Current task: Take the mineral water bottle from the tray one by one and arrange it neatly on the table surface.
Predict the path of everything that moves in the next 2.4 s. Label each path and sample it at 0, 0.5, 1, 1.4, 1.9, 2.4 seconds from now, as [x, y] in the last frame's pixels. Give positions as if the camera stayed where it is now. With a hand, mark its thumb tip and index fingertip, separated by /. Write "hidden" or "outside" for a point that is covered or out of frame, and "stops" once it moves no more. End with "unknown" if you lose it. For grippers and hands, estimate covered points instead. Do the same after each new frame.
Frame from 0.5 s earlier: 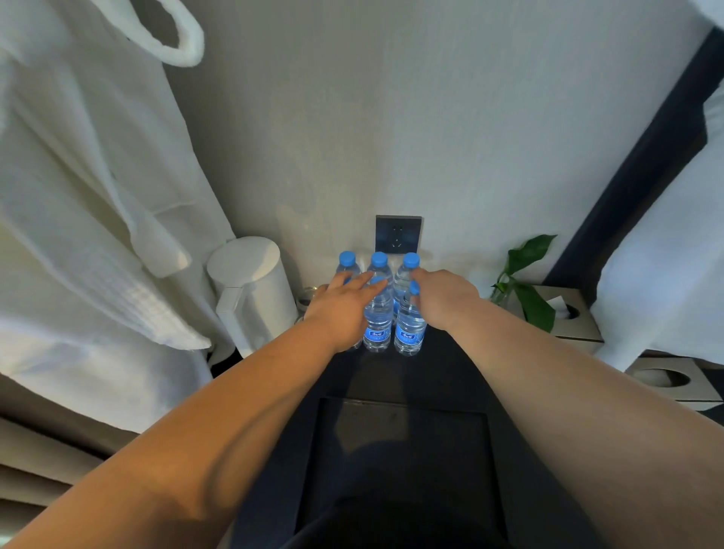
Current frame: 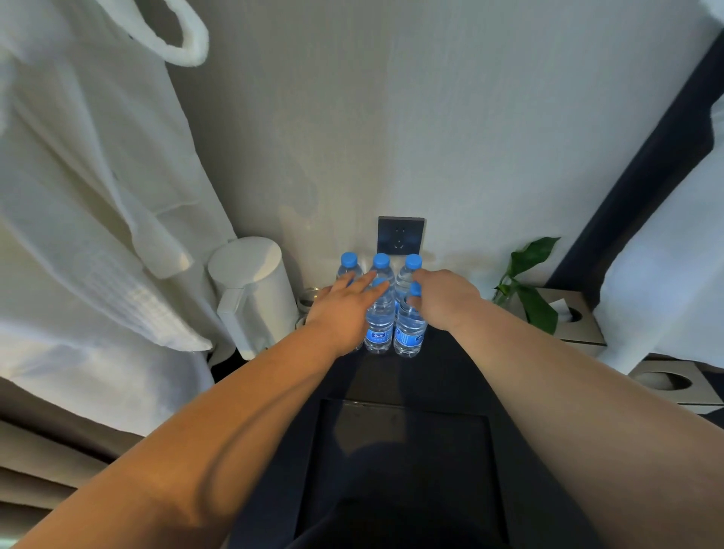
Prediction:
left hand: [355, 318]/[383, 276] [356, 314]/[383, 277] [376, 301]/[383, 276] [378, 293]/[381, 277] [377, 298]/[379, 275] [377, 289]/[384, 269]

